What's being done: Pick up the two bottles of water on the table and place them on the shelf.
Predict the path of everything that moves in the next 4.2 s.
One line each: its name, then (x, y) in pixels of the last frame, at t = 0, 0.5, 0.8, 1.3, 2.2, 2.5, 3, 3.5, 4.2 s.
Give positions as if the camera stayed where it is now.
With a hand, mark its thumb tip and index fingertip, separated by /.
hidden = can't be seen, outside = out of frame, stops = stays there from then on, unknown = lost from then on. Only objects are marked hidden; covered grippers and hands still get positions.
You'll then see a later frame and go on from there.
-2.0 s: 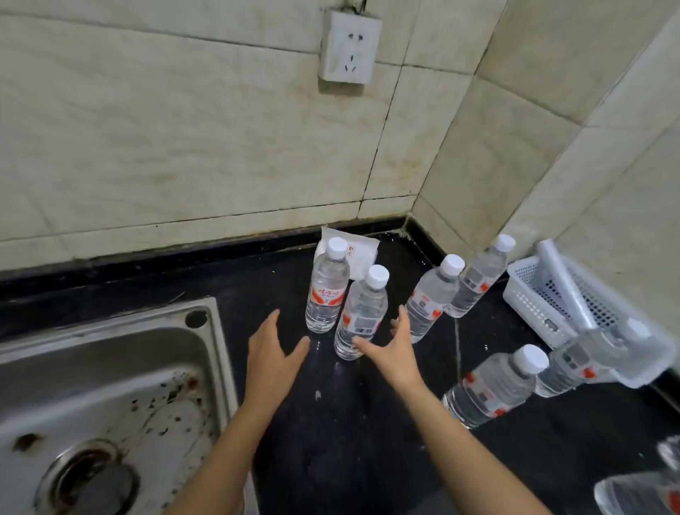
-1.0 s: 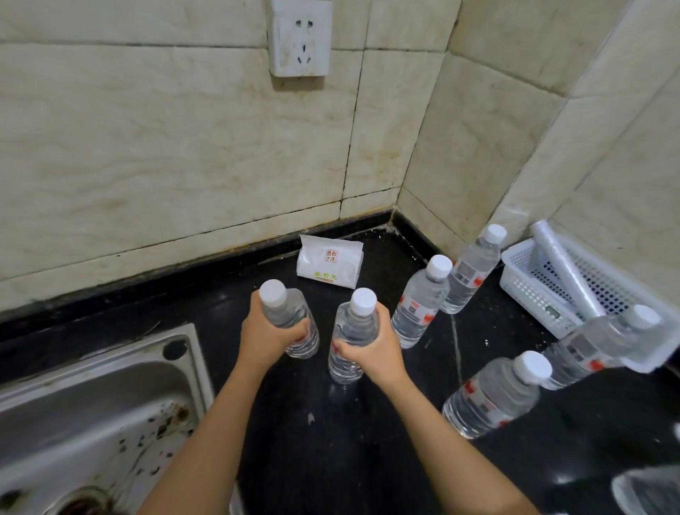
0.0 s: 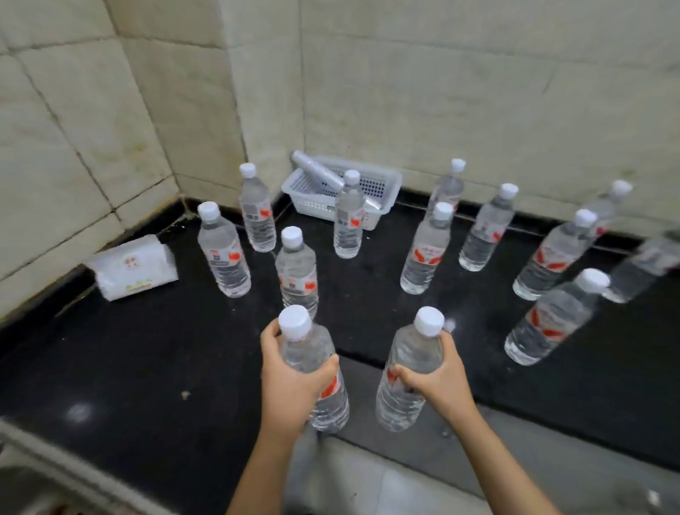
clear water bottle with white cap and red label: (313, 370) (627, 474) outside outside outside outside outside outside outside
clear water bottle with white cap and red label: (409, 370) outside outside outside hidden hidden hidden hidden outside
left hand: (336, 356)/(293, 315) outside/(628, 411) outside outside unknown
right hand: (391, 372)/(415, 331) outside outside outside unknown

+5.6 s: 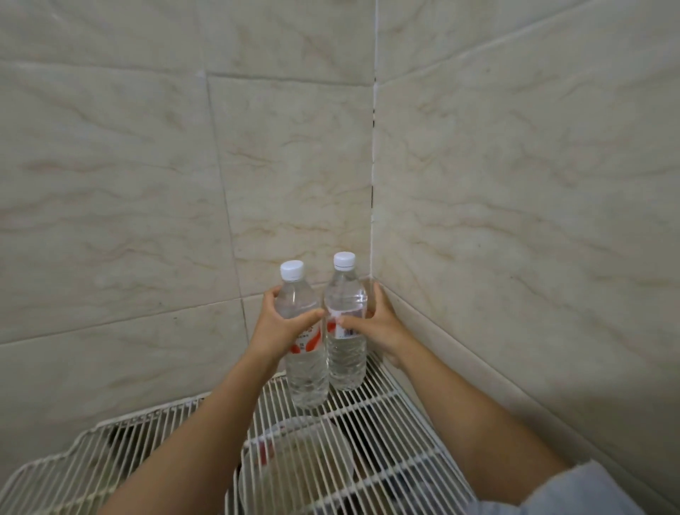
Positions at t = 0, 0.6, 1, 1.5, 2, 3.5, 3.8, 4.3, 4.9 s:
left hand: (326, 313)/(286, 284) (177, 390)/(128, 362) unknown
right hand: (327, 323)/(364, 279) (227, 410)/(261, 338) outside unknown

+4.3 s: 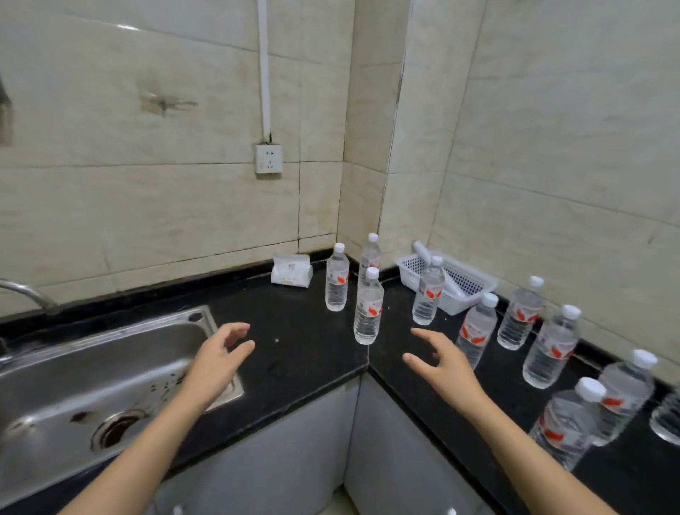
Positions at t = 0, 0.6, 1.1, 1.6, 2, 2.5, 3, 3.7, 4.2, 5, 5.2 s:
clear water bottle with white cap and red label: (337, 278) (337, 278) (337, 278) (337, 276) (334, 282) (337, 295) (408, 330) outside outside hidden hidden
clear water bottle with white cap and red label: (368, 307) (368, 307) (364, 301) (364, 301) (366, 300) (387, 314) (463, 359) outside hidden hidden hidden
left hand: (252, 344)/(255, 328) (298, 296)/(298, 288) (343, 281)/(321, 262) (347, 274)/(334, 259) (345, 282)/(335, 268) (345, 288)/(334, 277) (416, 330)/(418, 310) outside unknown
right hand: (402, 356)/(406, 327) (374, 317)/(387, 299) (354, 297)/(362, 279) (353, 295)/(363, 279) (357, 295)/(366, 276) (378, 304)/(390, 288) (445, 343)/(475, 334) unknown

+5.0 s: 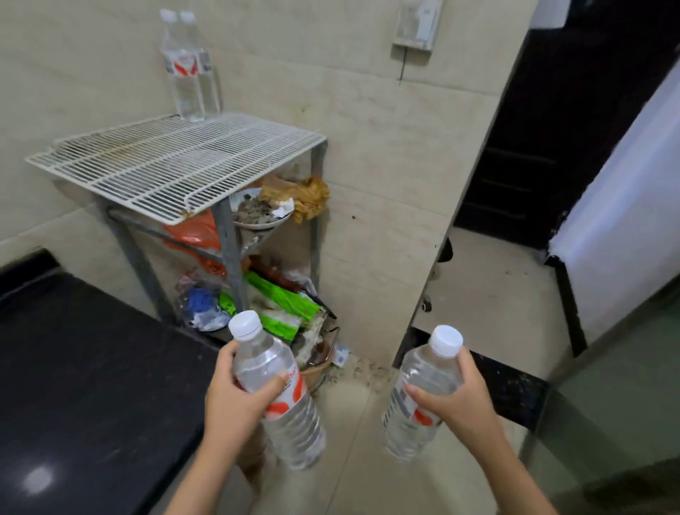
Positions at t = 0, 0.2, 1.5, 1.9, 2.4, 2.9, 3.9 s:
clear water bottle with white cap and red label: (277, 391) (313, 300) (224, 57) (217, 49) (219, 54) (225, 51) (239, 54)
clear water bottle with white cap and red label: (422, 393) (425, 306) (285, 73) (251, 71) (225, 70) stops
left hand: (287, 381)/(260, 341) (315, 300)/(283, 277) (222, 50)/(193, 23) (216, 53)/(187, 29) (217, 62)/(190, 35) (223, 69)/(182, 50) (159, 229)/(120, 235)
right hand: (403, 391)/(424, 350) (409, 303)/(425, 268) (272, 57)/(286, 36) (237, 52)/(248, 37) (210, 49)/(212, 41) (229, 49)/(235, 45) (192, 150)/(160, 126)

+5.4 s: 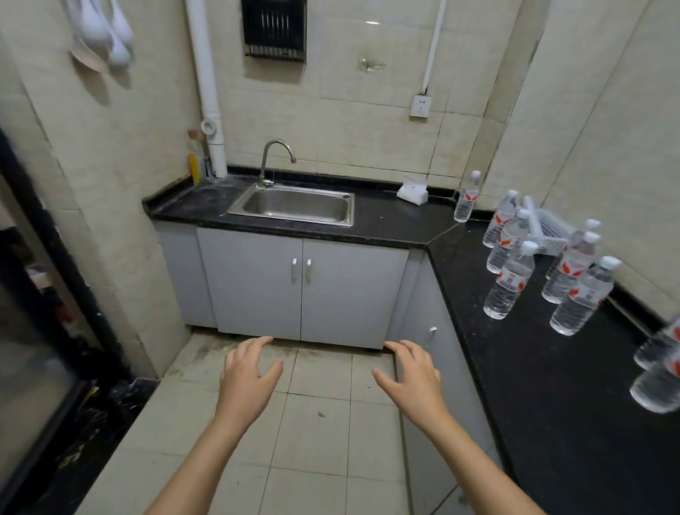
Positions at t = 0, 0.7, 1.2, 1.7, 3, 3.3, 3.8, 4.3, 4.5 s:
clear water bottle with white cap and red label: (466, 198) (466, 198) (466, 198) (466, 198) (478, 197) (479, 216) (468, 200) (459, 200) (459, 205)
clear water bottle with white cap and red label: (500, 219) (500, 219) (500, 219) (500, 219) (501, 217) (500, 220) (497, 219) (481, 228) (473, 233)
left hand: (277, 357)/(270, 338) (248, 283)/(244, 277) (319, 241)/(317, 238) (384, 227)/(383, 224) (489, 194)/(489, 187) (490, 218)/(497, 212) (475, 192)/(477, 185) (464, 185)/(479, 184) (465, 189)/(482, 189)
right hand: (374, 366)/(383, 337) (328, 281)/(338, 266) (387, 255)/(400, 248) (433, 231)/(446, 228) (498, 200)/(510, 202) (493, 205)/(510, 204) (493, 204)/(508, 204) (482, 209)/(496, 212) (475, 213)/(491, 216)

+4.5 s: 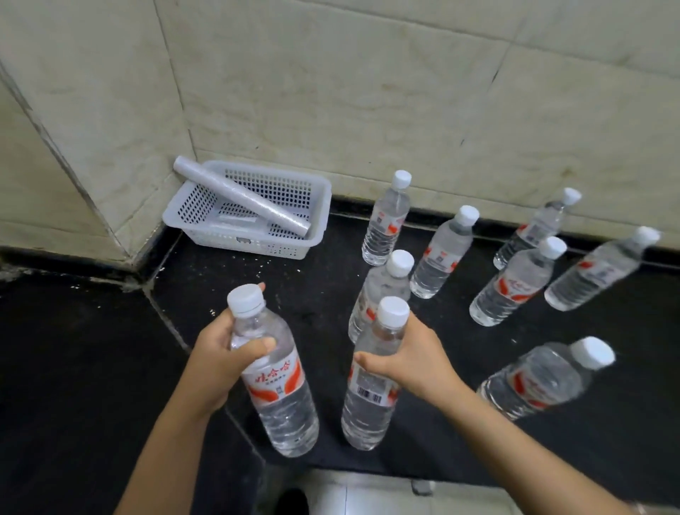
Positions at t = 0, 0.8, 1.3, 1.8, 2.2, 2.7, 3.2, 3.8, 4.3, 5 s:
clear water bottle with white cap and red label: (273, 372) outside outside outside outside outside outside outside outside outside
clear water bottle with white cap and red label: (375, 374) outside outside outside outside outside outside outside outside outside
left hand: (272, 351)/(269, 290) outside outside outside outside outside outside outside outside outside
right hand: (353, 356)/(372, 323) outside outside outside outside outside outside outside outside outside

